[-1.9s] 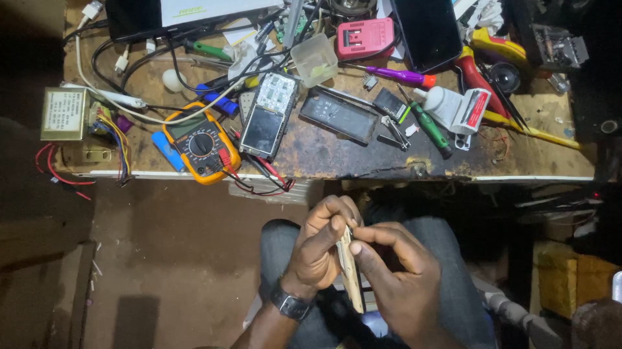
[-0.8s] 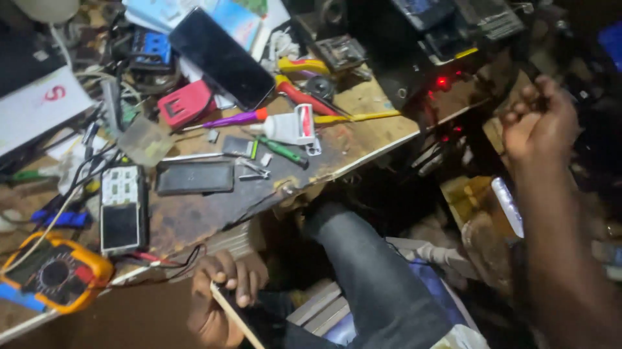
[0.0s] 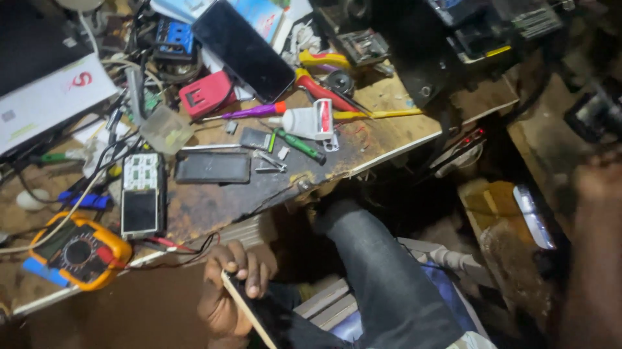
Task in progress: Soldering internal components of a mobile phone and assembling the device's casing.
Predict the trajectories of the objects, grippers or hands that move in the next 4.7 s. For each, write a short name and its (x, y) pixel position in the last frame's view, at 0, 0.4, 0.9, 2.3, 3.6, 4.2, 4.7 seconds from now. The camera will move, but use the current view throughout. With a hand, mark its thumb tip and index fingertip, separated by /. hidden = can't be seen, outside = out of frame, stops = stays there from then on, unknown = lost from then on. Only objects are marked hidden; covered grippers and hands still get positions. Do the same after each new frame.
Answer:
gold mobile phone: (255, 312) (244, 310) (232, 317) stops
soldering iron with black handle: hidden (414, 219) (317, 237) (312, 236) (319, 242) (322, 247) (323, 250)
right hand: outside (436, 230)/(420, 225) (330, 233)/(320, 224) (323, 232)/(313, 223) (329, 238)/(322, 228) (333, 244)/(324, 232) (334, 248)/(325, 236)

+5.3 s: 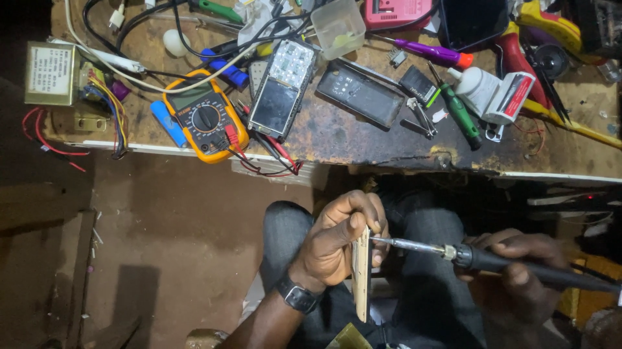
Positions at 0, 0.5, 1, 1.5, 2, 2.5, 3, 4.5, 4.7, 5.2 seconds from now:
soldering iron with black handle: (487, 262) (488, 262) (489, 260) (489, 264) (486, 263) (484, 266) (484, 268) (499, 276) (498, 276) (503, 283)
left hand: (361, 219)/(373, 227) (362, 220)/(374, 227) (362, 221)/(374, 228) (364, 220)/(375, 228) (363, 221)/(375, 229) (363, 220)/(374, 227) (363, 220)/(374, 227) (368, 224)/(381, 231) (370, 224)/(382, 231) (376, 229)/(386, 237)
right hand: (511, 268)/(499, 247) (515, 272)/(504, 248) (519, 269)/(503, 247) (517, 276)/(505, 249) (508, 272)/(502, 251) (509, 277)/(502, 253) (510, 281)/(501, 256) (536, 297)/(527, 270) (531, 294)/(522, 268) (543, 303)/(531, 275)

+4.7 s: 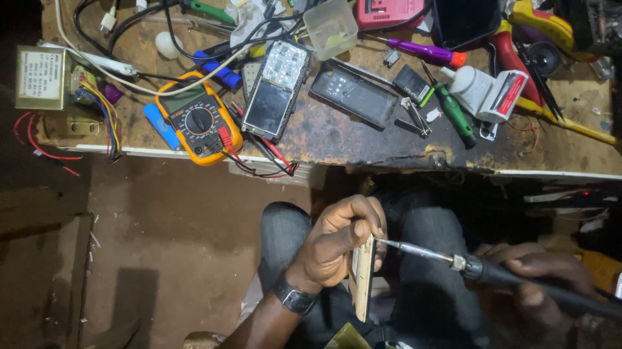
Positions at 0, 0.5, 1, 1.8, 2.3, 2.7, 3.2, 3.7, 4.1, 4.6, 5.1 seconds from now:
soldering iron with black handle: (494, 274) (498, 281) (499, 281) (498, 282) (501, 284) (498, 284) (501, 284) (497, 282) (496, 284) (523, 270) (427, 226)
left hand: (365, 224)/(377, 231) (371, 229)/(381, 237) (371, 228)/(381, 235) (372, 228)/(380, 235) (373, 227)/(381, 237) (374, 229)/(382, 236) (371, 228)/(382, 236) (371, 228)/(381, 236) (371, 228)/(382, 236) (373, 227)/(382, 235) (378, 227)/(385, 234)
right hand: (526, 293)/(517, 266) (538, 301)/(526, 273) (537, 299)/(522, 273) (535, 299)/(524, 276) (539, 303)/(523, 277) (538, 303)/(524, 275) (538, 302)/(526, 277) (535, 298)/(519, 274) (531, 299)/(516, 276) (578, 268)/(546, 275) (396, 263)/(418, 265)

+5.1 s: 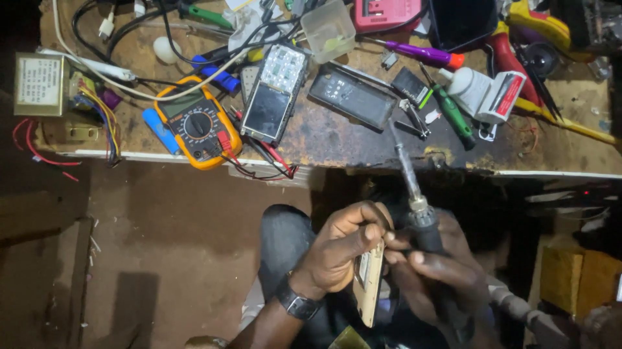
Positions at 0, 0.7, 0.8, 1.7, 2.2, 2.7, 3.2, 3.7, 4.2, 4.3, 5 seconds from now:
soldering iron with black handle: (426, 228) (417, 218) (418, 216) (422, 203) (423, 201) (423, 200) (490, 269) (475, 293) (476, 289) stops
left hand: (377, 229)/(384, 236) (365, 223)/(376, 231) (365, 223)/(376, 231) (372, 229)/(388, 230) (375, 228)/(387, 233) (372, 227)/(385, 230) stops
right hand: (395, 265)/(417, 267) (384, 262)/(410, 249) (408, 261)/(412, 247) (391, 251)/(421, 226) (392, 253)/(424, 221) (390, 254)/(424, 218) (506, 253)/(472, 288) (484, 304)/(483, 278) (486, 301)/(482, 276) (484, 300)/(480, 276) (490, 298)/(479, 275)

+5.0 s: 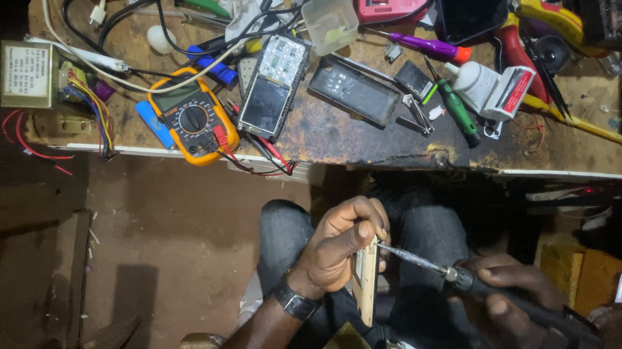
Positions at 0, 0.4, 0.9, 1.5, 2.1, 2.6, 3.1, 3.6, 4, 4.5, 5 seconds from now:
right hand: (494, 301)/(483, 277) (495, 299)/(485, 273) (506, 300)/(497, 275) (497, 300)/(487, 276) (507, 301)/(496, 279) (499, 299)/(485, 276) (499, 297)/(487, 274) stops

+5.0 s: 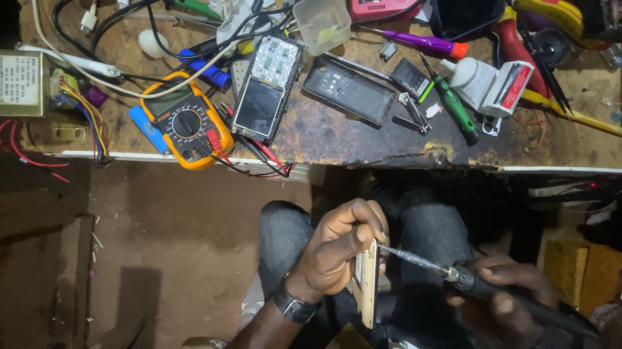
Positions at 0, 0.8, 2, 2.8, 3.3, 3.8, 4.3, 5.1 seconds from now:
soldering iron with black handle: (482, 290) (482, 290) (488, 289) (491, 286) (491, 287) (491, 284) (495, 286) (539, 271)
right hand: (498, 299)/(489, 274) (500, 301)/(491, 275) (507, 299)/(495, 276) (511, 294)/(492, 272) (511, 296)/(495, 273) (510, 292)/(495, 269) (512, 293)/(497, 273) (569, 284)/(549, 264)

